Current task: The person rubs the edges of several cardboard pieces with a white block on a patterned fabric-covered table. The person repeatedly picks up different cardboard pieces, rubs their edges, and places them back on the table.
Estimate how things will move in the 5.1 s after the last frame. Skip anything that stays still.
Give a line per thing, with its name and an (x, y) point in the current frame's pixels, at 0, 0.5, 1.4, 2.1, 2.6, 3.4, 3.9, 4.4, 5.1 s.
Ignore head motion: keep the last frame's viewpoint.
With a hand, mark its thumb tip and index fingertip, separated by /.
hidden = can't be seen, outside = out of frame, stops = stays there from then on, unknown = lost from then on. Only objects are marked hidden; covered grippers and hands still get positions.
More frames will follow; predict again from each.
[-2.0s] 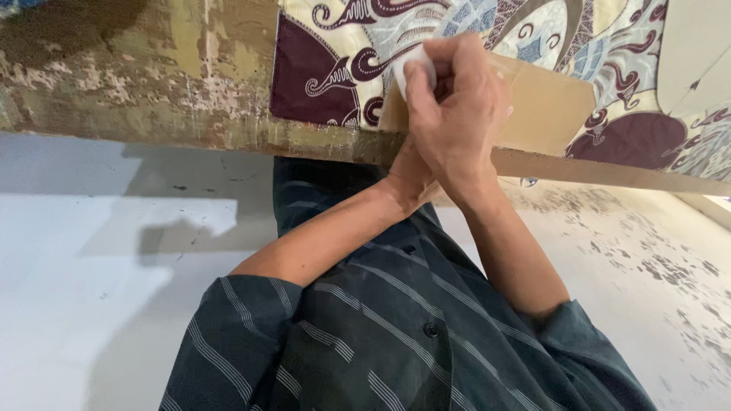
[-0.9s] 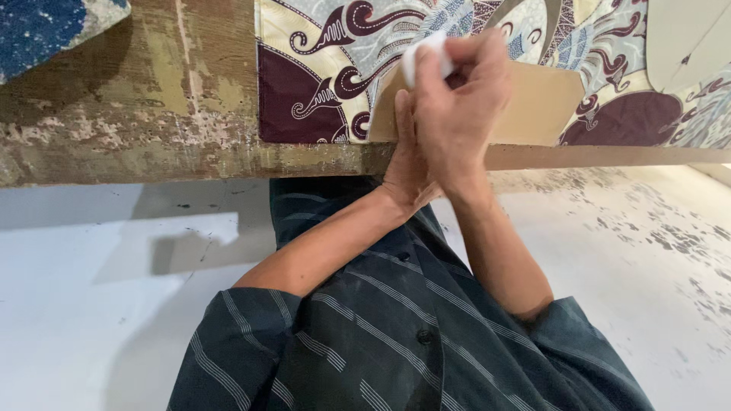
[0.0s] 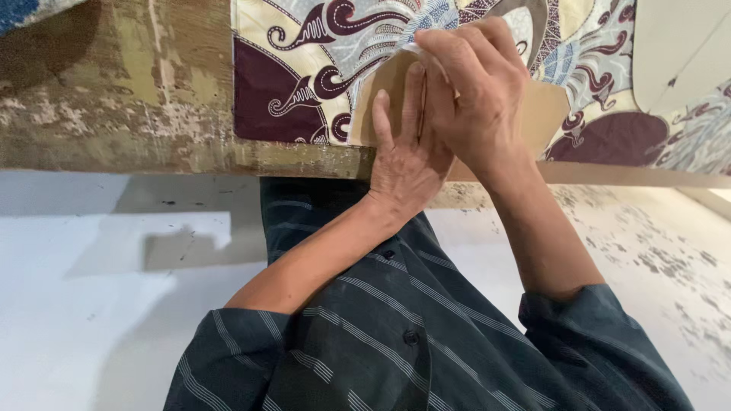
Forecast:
white chalk block: (412, 45) (447, 50) (514, 68) (516, 74) (517, 84) (516, 101) (510, 109) (508, 157) (348, 41)
left hand: (451, 134)/(457, 88) (449, 121)/(465, 83) (441, 118)/(473, 67) (438, 114)/(468, 74) (444, 117)/(485, 83) (467, 122)/(501, 97) (473, 118)/(505, 94) (471, 126)/(491, 93) (415, 130)/(390, 80)
right hand: (434, 61)/(429, 48) (460, 64)/(457, 43) (515, 73)/(512, 64) (519, 82)/(539, 62) (518, 95)/(530, 69) (511, 115)/(532, 101) (504, 117)/(527, 107) (509, 168)/(524, 156) (370, 52)/(364, 43)

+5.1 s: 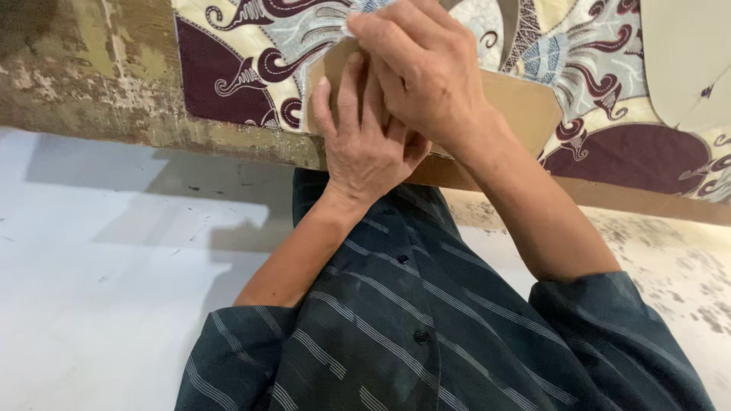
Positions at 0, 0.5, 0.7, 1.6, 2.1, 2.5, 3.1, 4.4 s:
white chalk block: (348, 26) (499, 80) (543, 89) (575, 98) (453, 52) (486, 39) (543, 14) (567, 286)
long cardboard collar template: (440, 103) (440, 103) (440, 103) (440, 103) (440, 103) (440, 103) (462, 129) (561, 213)
left hand: (430, 123)/(403, 69) (434, 125)/(407, 68) (432, 122)/(409, 68) (504, 143)/(535, 99) (483, 150)/(483, 98) (480, 150)/(477, 98) (436, 180)/(453, 120) (530, 143)/(539, 96)
right hand: (374, 38)/(362, 26) (522, 93)/(511, 81) (561, 102)/(554, 91) (584, 103)/(590, 88) (477, 70)/(474, 47) (424, 67)/(404, 49) (565, 10)/(560, 4) (555, 275)/(550, 267)

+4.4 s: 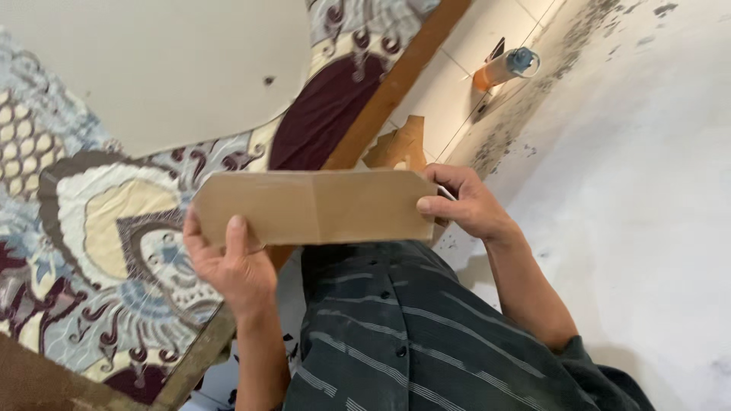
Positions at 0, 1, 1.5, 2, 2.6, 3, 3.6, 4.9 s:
white chalk block: (443, 193) (576, 54) (211, 126) (279, 110) hidden hidden (332, 70) (325, 4)
long cardboard collar template: (314, 208) outside (71, 133) outside outside outside outside hidden
cardboard template with curved neck cutout: hidden hidden hidden outside outside (136, 121) (240, 111) (263, 72)
small grayish cardboard piece: hidden outside (27, 202) outside outside outside outside hidden
left hand: (233, 217)/(196, 198) outside (39, 210)/(2, 219) outside outside (108, 223)/(117, 207) (184, 214)/(193, 193) (255, 143)/(247, 148)
right hand: (418, 206)/(414, 200) (546, 44)/(545, 20) (189, 141)/(183, 131) (264, 110)/(262, 91) (394, 105)/(394, 95) (269, 119)/(245, 104) (306, 76)/(283, 68) (305, 22)/(293, 9)

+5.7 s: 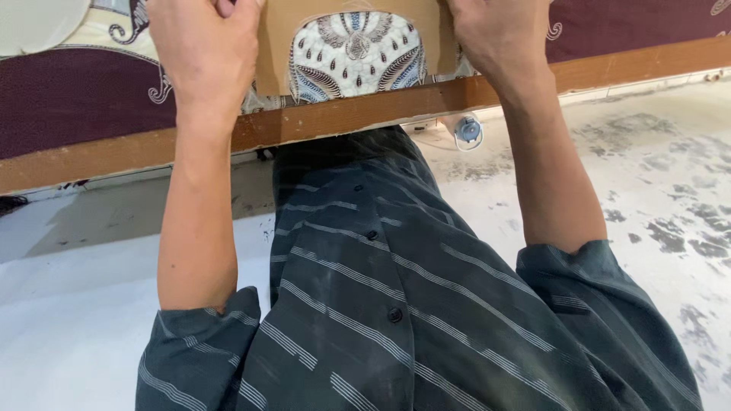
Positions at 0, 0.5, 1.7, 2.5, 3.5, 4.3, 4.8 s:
cardboard template with curved neck cutout: (352, 5) outside outside outside (363, 3) stops
right hand: outside/(463, 2) outside outside (429, 4)/outside unknown

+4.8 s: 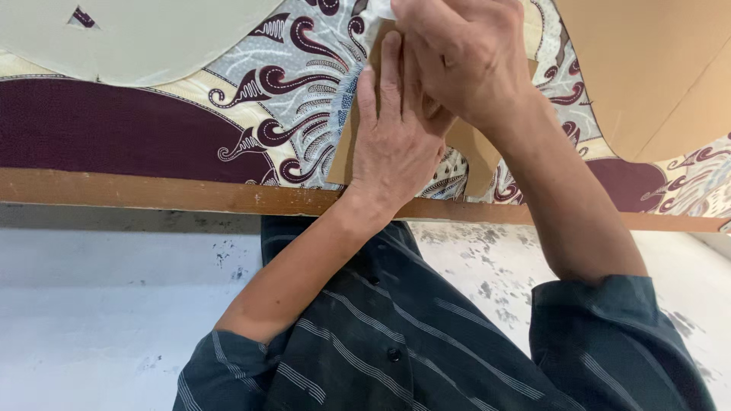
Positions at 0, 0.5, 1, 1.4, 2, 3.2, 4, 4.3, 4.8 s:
white chalk block: (382, 8) (433, 27) (478, 43) (487, 45) (521, 71) (472, 180) (466, 48) (335, 1) (307, 20)
left hand: (445, 121)/(459, 72) (441, 110)/(455, 68) (430, 121)/(460, 65) (454, 131)/(490, 53) (448, 142)/(489, 67) (454, 164)/(473, 82) (468, 171)/(454, 83) (453, 150)/(440, 95) (444, 137)/(442, 80)
right hand: (422, 18)/(418, 19) (462, 40)/(447, 29) (508, 53)/(493, 46) (519, 73)/(512, 61) (520, 80)/(542, 59) (471, 206)/(479, 190) (477, 47)/(481, 46) outside/(356, 9) (312, 31)/(322, 30)

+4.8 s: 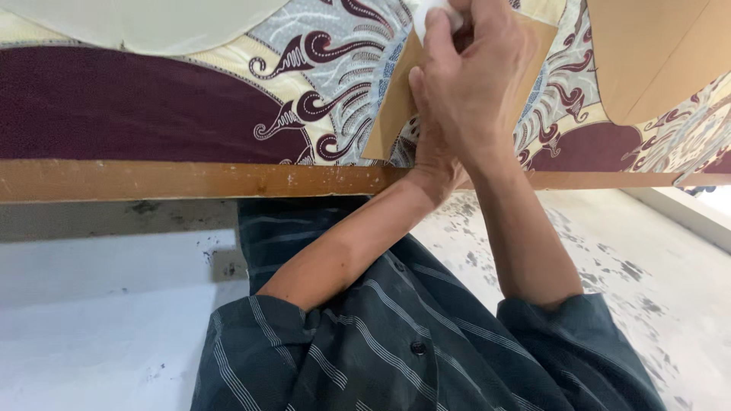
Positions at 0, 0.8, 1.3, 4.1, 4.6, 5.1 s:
white chalk block: (432, 16) (441, 47) (408, 36) (511, 130) (515, 145) (527, 151)
right hand: (435, 26)/(443, 25) (440, 47)/(447, 51) (426, 33)/(439, 55) (515, 134)/(524, 123) (516, 154)/(530, 135) (533, 159)/(539, 151)

